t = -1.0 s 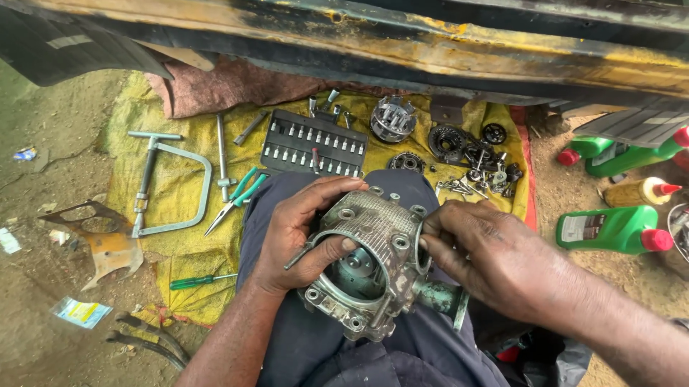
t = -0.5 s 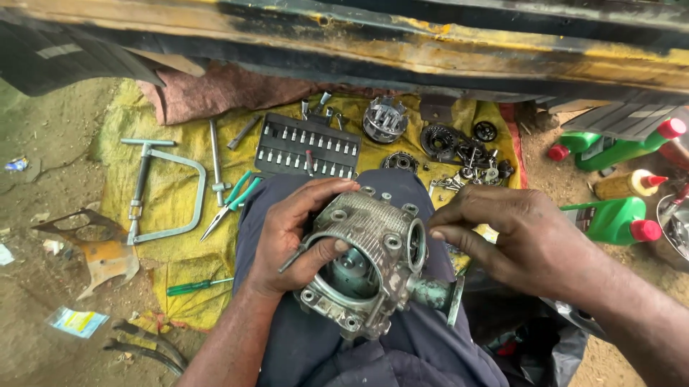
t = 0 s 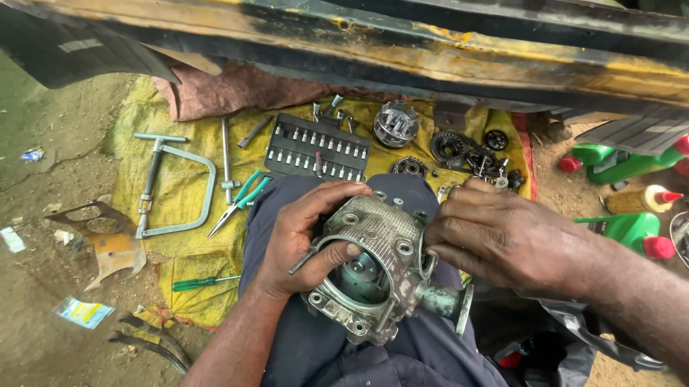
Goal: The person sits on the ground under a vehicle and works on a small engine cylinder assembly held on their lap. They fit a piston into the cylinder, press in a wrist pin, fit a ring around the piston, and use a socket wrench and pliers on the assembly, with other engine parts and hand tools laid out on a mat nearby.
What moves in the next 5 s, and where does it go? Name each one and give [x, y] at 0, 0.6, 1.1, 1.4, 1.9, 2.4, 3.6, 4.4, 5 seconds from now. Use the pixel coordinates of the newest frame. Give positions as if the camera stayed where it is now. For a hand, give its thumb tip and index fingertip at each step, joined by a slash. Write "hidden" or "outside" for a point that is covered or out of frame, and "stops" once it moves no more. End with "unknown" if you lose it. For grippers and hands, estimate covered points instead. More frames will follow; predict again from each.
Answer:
left hand: [364, 250]/[361, 188] [369, 260]/[366, 190] [367, 267]/[361, 190] [366, 264]/[358, 182] [366, 263]/[355, 179] [365, 263]/[353, 175] [372, 274]/[373, 184] [369, 279]/[361, 167] [369, 270]/[355, 160]
right hand: [437, 259]/[434, 239] [443, 267]/[442, 250] [433, 269]/[441, 254] [441, 269]/[441, 251] [439, 263]/[446, 248] [438, 267]/[440, 249] [445, 269]/[442, 253] [437, 262]/[437, 247] [436, 261]/[434, 246]

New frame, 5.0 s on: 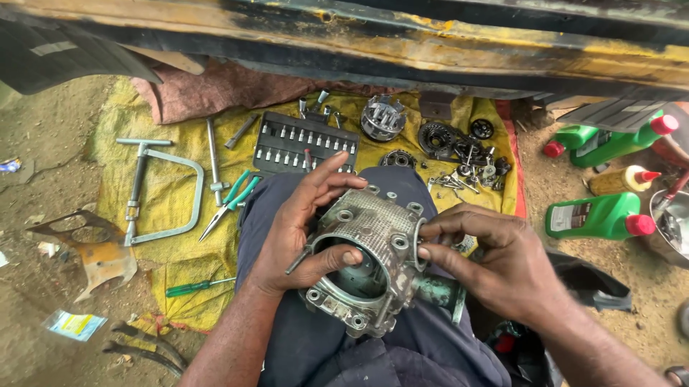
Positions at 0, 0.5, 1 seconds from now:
right hand: [428, 254]/[425, 240] [436, 250]/[428, 238] [425, 257]/[439, 248]

